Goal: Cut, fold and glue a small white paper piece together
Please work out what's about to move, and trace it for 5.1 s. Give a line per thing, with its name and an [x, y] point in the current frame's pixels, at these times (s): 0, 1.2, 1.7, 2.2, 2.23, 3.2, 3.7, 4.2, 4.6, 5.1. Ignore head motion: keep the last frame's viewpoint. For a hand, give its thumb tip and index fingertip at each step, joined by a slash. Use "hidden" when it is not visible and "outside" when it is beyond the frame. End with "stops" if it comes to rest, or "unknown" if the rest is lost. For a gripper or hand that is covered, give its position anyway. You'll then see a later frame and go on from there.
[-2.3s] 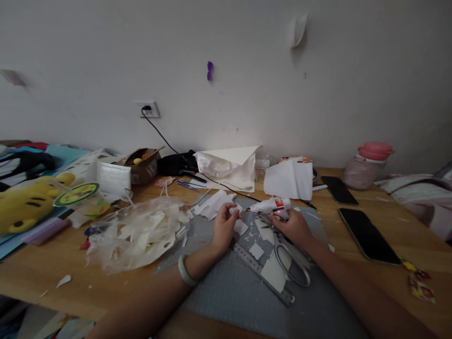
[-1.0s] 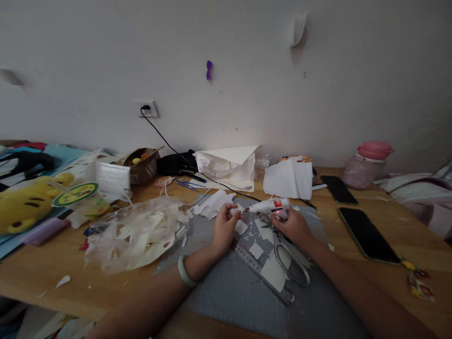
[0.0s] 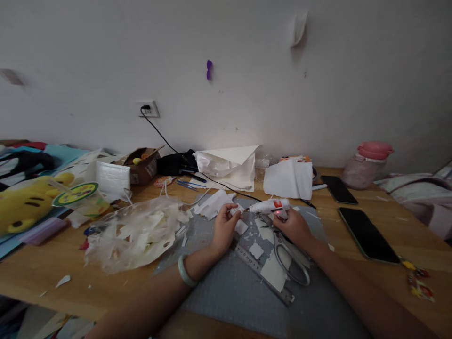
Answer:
white hot glue gun: [271, 206] [271, 206] [271, 206] [272, 206] [272, 206] [271, 205] [271, 206] [271, 205] [272, 205] [290, 185]
left hand: [240, 211]/[237, 207] [240, 211]/[237, 207] [241, 211]/[237, 207] [241, 212]/[237, 207] [241, 212]/[237, 207] [243, 213]/[237, 207] [244, 214]/[237, 208] [246, 214]/[239, 207] stops
right hand: [275, 216]/[275, 213] [276, 216]/[275, 215] [276, 216]/[275, 215] [275, 217]/[275, 214] [275, 217]/[275, 214] [275, 216]/[275, 215] [276, 216]/[275, 214] [275, 216]/[275, 214] [272, 215]/[274, 211] [285, 197]/[284, 197]

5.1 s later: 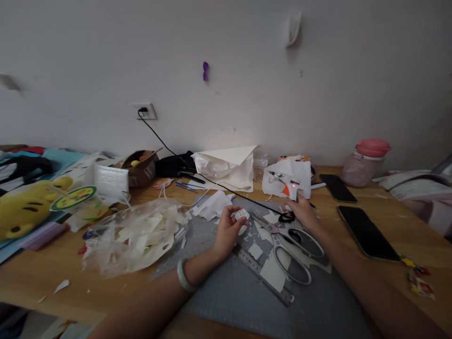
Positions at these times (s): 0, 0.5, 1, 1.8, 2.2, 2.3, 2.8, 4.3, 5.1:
white hot glue gun: [288, 185] [287, 198] [283, 199] stops
small folded white paper piece: [242, 215] [247, 220] [252, 224] stops
left hand: [246, 217]/[239, 210] [251, 223]/[244, 216] [256, 229]/[248, 222] stops
right hand: [284, 197]/[283, 197] [283, 202]/[286, 203] [260, 222]/[259, 224] [258, 225]/[260, 227] [259, 224]/[261, 227] [258, 224]/[261, 227] [258, 223]/[260, 228] [256, 226]/[257, 229] [256, 227]/[258, 229]

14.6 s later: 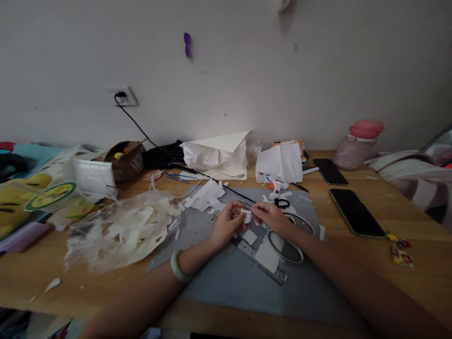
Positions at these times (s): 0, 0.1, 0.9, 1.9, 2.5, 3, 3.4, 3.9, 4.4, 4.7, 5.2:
small folded white paper piece: [246, 216] [246, 216] [247, 216] [248, 217] [249, 219] [248, 221] [250, 222] [252, 224] [253, 225] [253, 220] [249, 216]
left hand: [248, 213]/[243, 208] [248, 213]/[243, 208] [251, 215]/[248, 221] [252, 217]/[250, 224] [250, 215]/[248, 221] [248, 214]/[245, 218] [249, 216]/[247, 219] [251, 218]/[247, 222] [252, 220]/[247, 225] [250, 219]/[246, 223] [247, 212]/[245, 219]

